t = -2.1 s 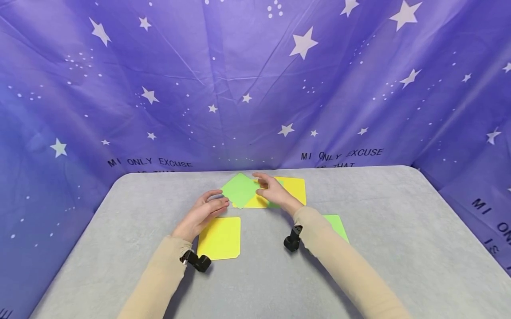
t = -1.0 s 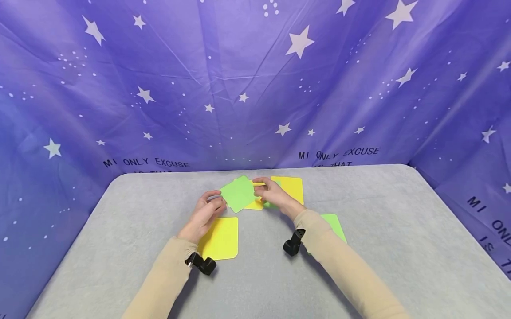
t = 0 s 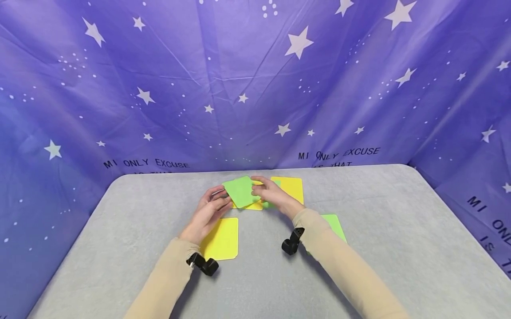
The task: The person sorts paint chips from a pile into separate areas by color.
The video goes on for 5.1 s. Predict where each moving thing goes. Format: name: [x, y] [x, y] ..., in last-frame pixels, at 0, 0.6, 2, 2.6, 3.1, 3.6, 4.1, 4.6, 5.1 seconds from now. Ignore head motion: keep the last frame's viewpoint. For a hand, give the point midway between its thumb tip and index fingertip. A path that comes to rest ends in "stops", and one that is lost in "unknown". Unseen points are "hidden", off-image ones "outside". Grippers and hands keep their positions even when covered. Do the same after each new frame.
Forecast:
green paint chip: [240, 192] [241, 195] [261, 203] [277, 207] [293, 213] [311, 221] [322, 229] [327, 235] [328, 234]
left hand: [228, 195] [231, 197] [247, 204] [262, 207] [279, 213] [296, 221] [308, 230] [312, 235] [298, 232]
right hand: [254, 185] [256, 189] [277, 197] [294, 202] [310, 211] [329, 219] [339, 227] [344, 233] [344, 227]

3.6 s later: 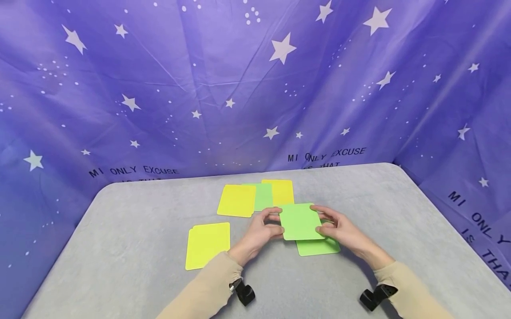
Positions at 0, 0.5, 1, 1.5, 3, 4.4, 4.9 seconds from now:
green paint chip: [301, 222] [312, 230] [317, 235] stops
yellow paint chip: [236, 200] [236, 200] [236, 200] [236, 200] [236, 200] [245, 205] [248, 214]
left hand: [287, 222] [299, 231] [303, 236] [289, 233] [221, 202] [230, 208] [236, 215]
right hand: [319, 219] [329, 227] [334, 232] [333, 226] [260, 204] [268, 202] [267, 211]

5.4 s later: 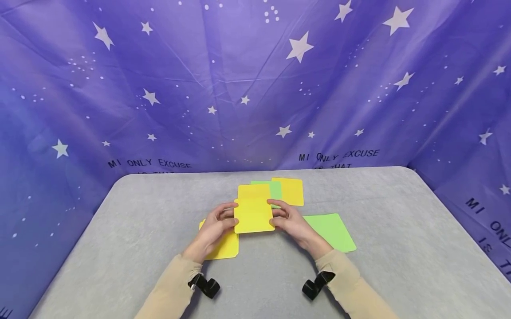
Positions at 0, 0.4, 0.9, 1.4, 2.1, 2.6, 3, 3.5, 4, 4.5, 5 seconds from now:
yellow paint chip: [254, 215] [247, 220] [232, 229] [219, 234] [214, 237] [221, 240] stops
left hand: [241, 214] [235, 219] [220, 228] [208, 234] [203, 237] [200, 234] [210, 228] [225, 214] [235, 205] [238, 198] [238, 197]
right hand: [272, 213] [265, 216] [250, 227] [239, 231] [234, 234] [239, 229] [256, 214] [269, 204] [275, 197] [277, 189] [282, 190]

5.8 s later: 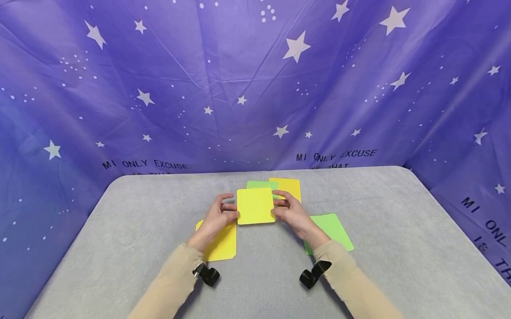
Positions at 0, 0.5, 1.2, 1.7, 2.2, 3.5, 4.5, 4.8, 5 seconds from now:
yellow paint chip: [255, 206] [256, 212] [252, 220] [243, 226] [231, 232] [214, 239] [219, 245] stops
left hand: [239, 205] [241, 211] [237, 218] [228, 223] [216, 229] [201, 235] [220, 220] [230, 213] [238, 208]
right hand: [276, 202] [275, 209] [270, 213] [262, 219] [251, 225] [234, 233] [259, 214] [274, 205] [281, 200]

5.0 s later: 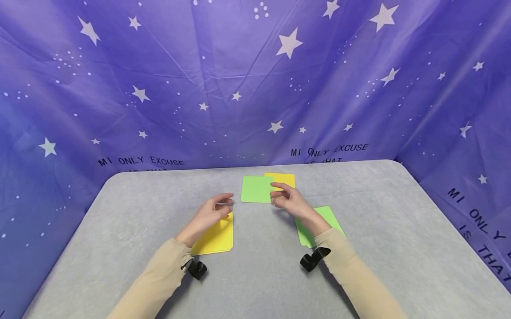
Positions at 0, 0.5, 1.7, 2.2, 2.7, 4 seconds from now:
green paint chip: [257, 190] [257, 190] [264, 192] [268, 195] [274, 200] [306, 213]
left hand: [234, 203] [245, 190] [248, 190] [253, 194] [260, 201] [294, 212]
right hand: [276, 194] [282, 189] [286, 185] [287, 194] [293, 199] [325, 211]

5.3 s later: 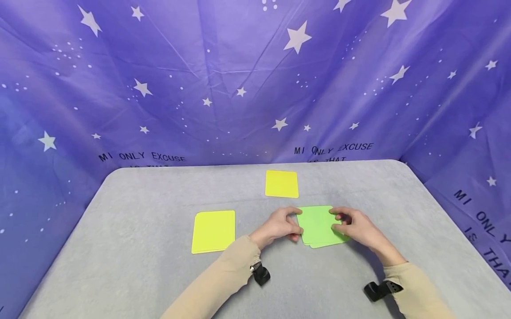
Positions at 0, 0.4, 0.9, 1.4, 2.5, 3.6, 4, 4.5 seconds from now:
yellow paint chip: [282, 183] [282, 183] [282, 183] [282, 183] [283, 186] [273, 203] [266, 208] [262, 212]
left hand: [307, 224] [290, 218] [270, 197] [268, 180] [266, 187] [258, 201] [252, 207] [248, 211]
right hand: [336, 221] [328, 212] [315, 195] [307, 183] [302, 182] [290, 199] [283, 203] [279, 208]

